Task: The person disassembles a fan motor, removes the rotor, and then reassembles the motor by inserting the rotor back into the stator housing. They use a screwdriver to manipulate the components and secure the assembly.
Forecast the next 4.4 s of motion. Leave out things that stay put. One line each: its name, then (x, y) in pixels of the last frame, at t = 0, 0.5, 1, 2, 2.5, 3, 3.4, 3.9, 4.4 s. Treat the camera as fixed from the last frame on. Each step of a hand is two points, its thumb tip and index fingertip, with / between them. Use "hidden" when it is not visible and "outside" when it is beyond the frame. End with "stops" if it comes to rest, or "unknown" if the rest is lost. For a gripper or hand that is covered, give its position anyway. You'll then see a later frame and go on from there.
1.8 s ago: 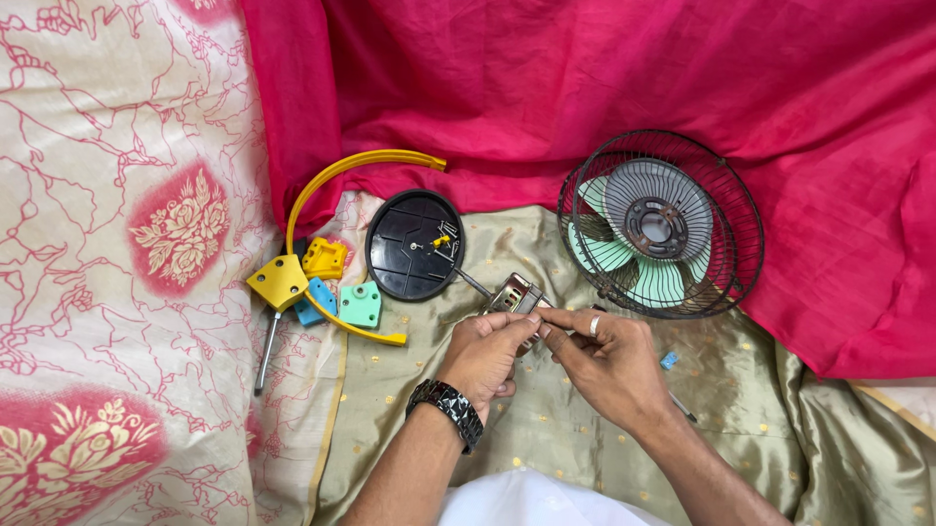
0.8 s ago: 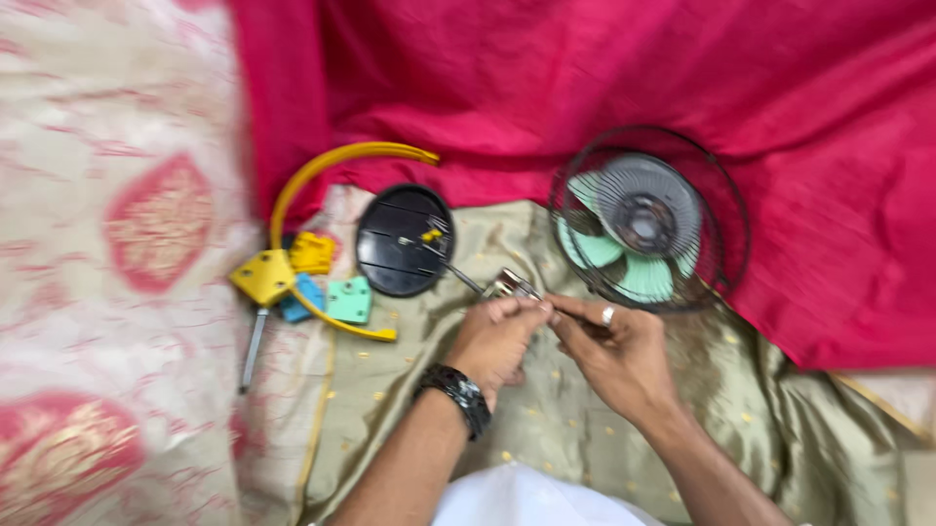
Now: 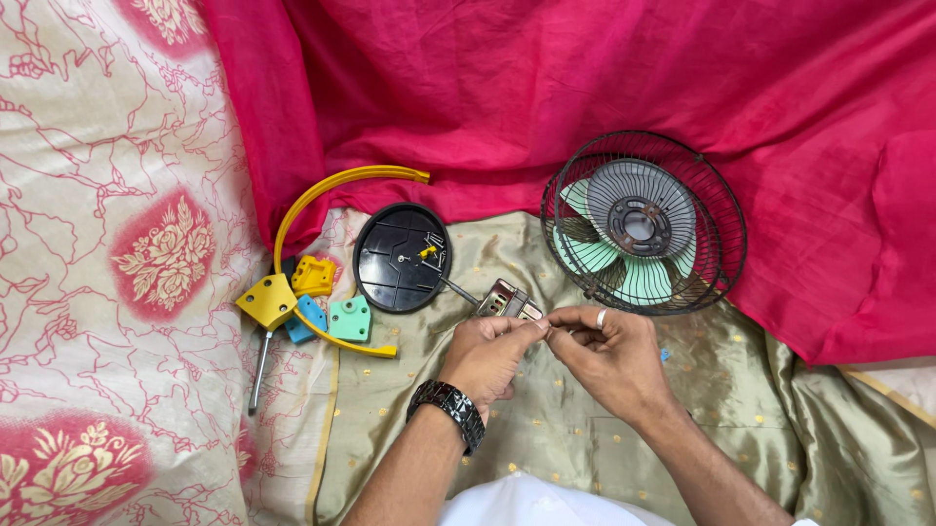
metal fan motor with shaft: (509, 304) (509, 304) (509, 304) (509, 304) (509, 304) (518, 321) stops
thin silver bolt: hidden (534, 325) (506, 324) (488, 321) (472, 321) hidden hidden hidden hidden
left hand: (540, 324)/(541, 339) (538, 328)/(546, 336) (511, 329)/(520, 311) (484, 331)/(486, 314) (471, 330)/(473, 319) (480, 341)/(489, 327) (469, 343)/(500, 323) (483, 329)/(492, 313) (491, 332)/(497, 320)
right hand: (554, 333)/(549, 320) (552, 337)/(544, 327) (579, 333)/(569, 330) (580, 335)/(579, 334) (562, 351)/(560, 353) (557, 353)/(546, 335) stops

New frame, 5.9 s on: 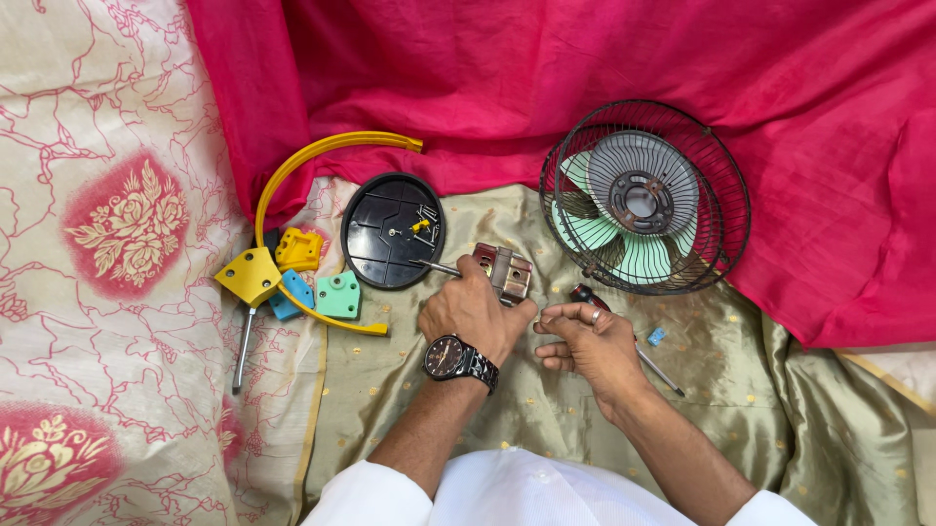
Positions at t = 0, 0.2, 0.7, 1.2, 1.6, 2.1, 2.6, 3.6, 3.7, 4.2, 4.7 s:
left hand: (525, 307)/(470, 277) (525, 296)/(463, 270) (531, 298)/(466, 260) (519, 304)/(476, 278) (511, 302)/(486, 286) (508, 301)/(490, 272) (507, 298)/(489, 280) stops
right hand: (550, 319)/(545, 317) (550, 321)/(545, 320) (543, 322)/(538, 320) (542, 321)/(537, 316) (541, 322)/(536, 317) (542, 320)/(536, 316) (542, 319)/(536, 314) (520, 298)/(519, 294) (518, 297)/(517, 293) (518, 293)/(514, 296) (514, 289)/(514, 278)

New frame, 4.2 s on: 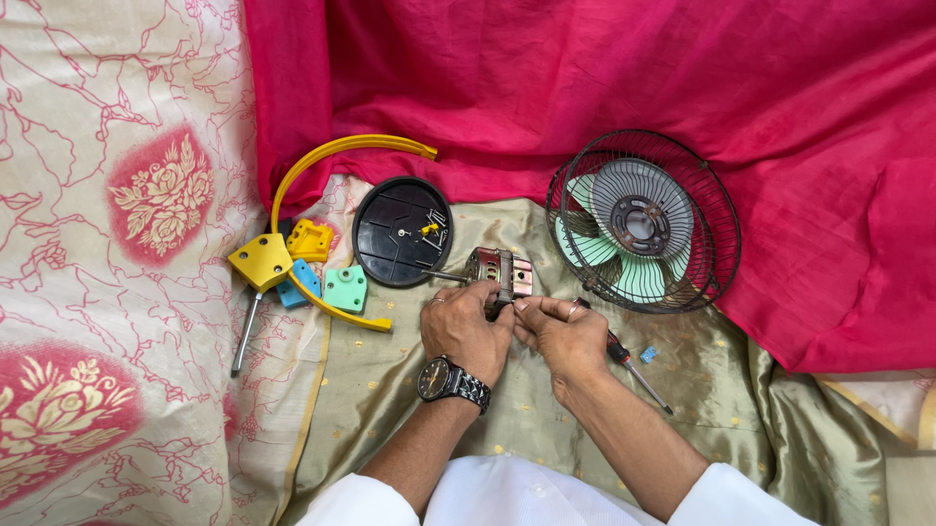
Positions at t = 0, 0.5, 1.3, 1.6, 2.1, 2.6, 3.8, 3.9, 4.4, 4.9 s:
right hand: (523, 305)/(518, 308) (520, 300)/(521, 290) (523, 302)/(524, 293) (522, 302)/(522, 295) (523, 298)/(528, 293) (521, 300)/(518, 274) stops

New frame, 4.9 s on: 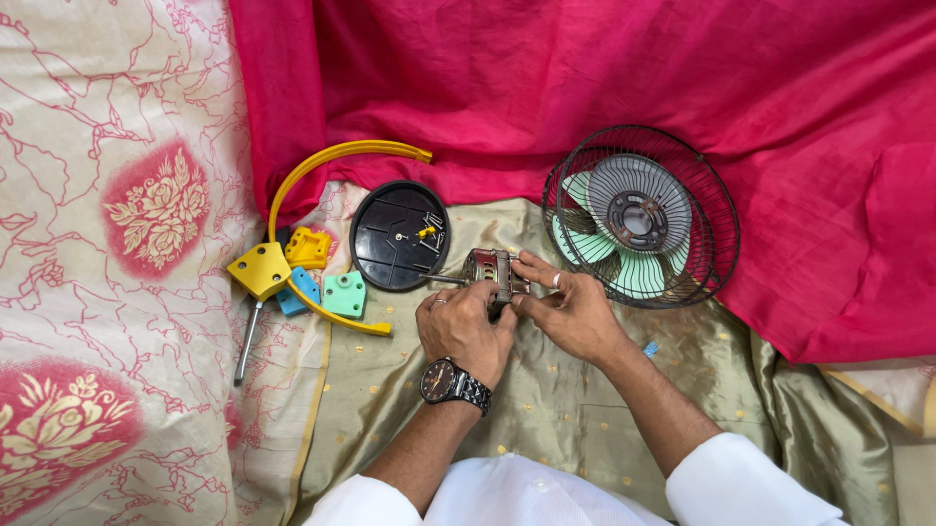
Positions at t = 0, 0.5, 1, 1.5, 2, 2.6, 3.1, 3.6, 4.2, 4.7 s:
left hand: (511, 312)/(496, 289) (511, 311)/(495, 290) (500, 309)/(488, 281) (497, 317)/(479, 289) (492, 318)/(480, 297) stops

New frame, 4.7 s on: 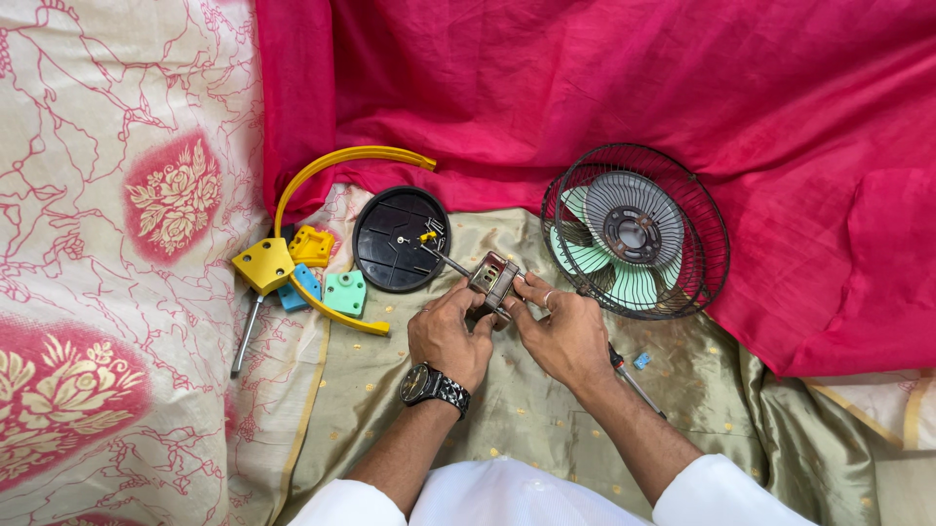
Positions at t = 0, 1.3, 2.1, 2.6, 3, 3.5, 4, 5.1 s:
right hand: (508, 305)/(521, 285) (507, 306)/(522, 283) (507, 307)/(522, 285) (503, 316)/(522, 284) (507, 308)/(522, 285) (507, 312)/(521, 288) (506, 317)/(519, 286) (506, 323)/(508, 308)

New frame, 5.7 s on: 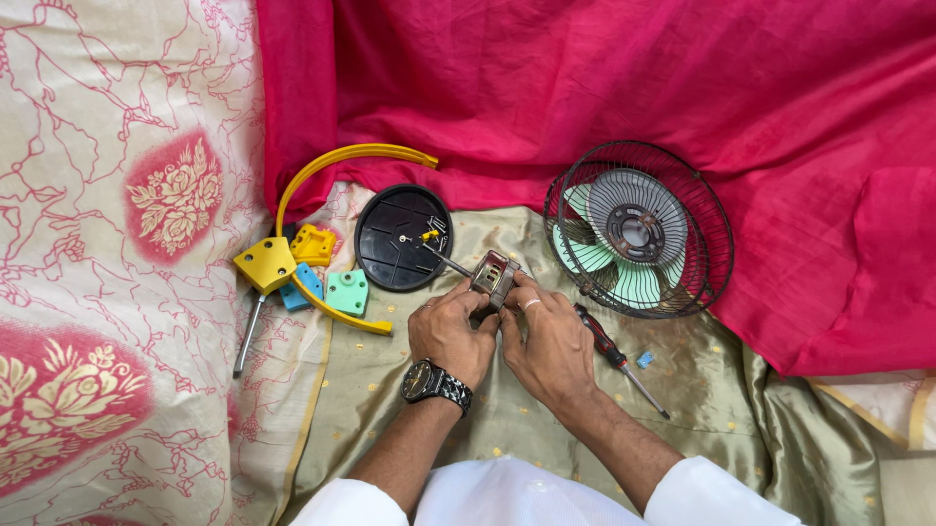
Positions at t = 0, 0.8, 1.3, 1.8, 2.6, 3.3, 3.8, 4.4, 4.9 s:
right hand: (508, 318)/(514, 307) (506, 321)/(512, 306) (506, 322)/(509, 306) (516, 324)/(513, 280) (517, 325)/(518, 281) stops

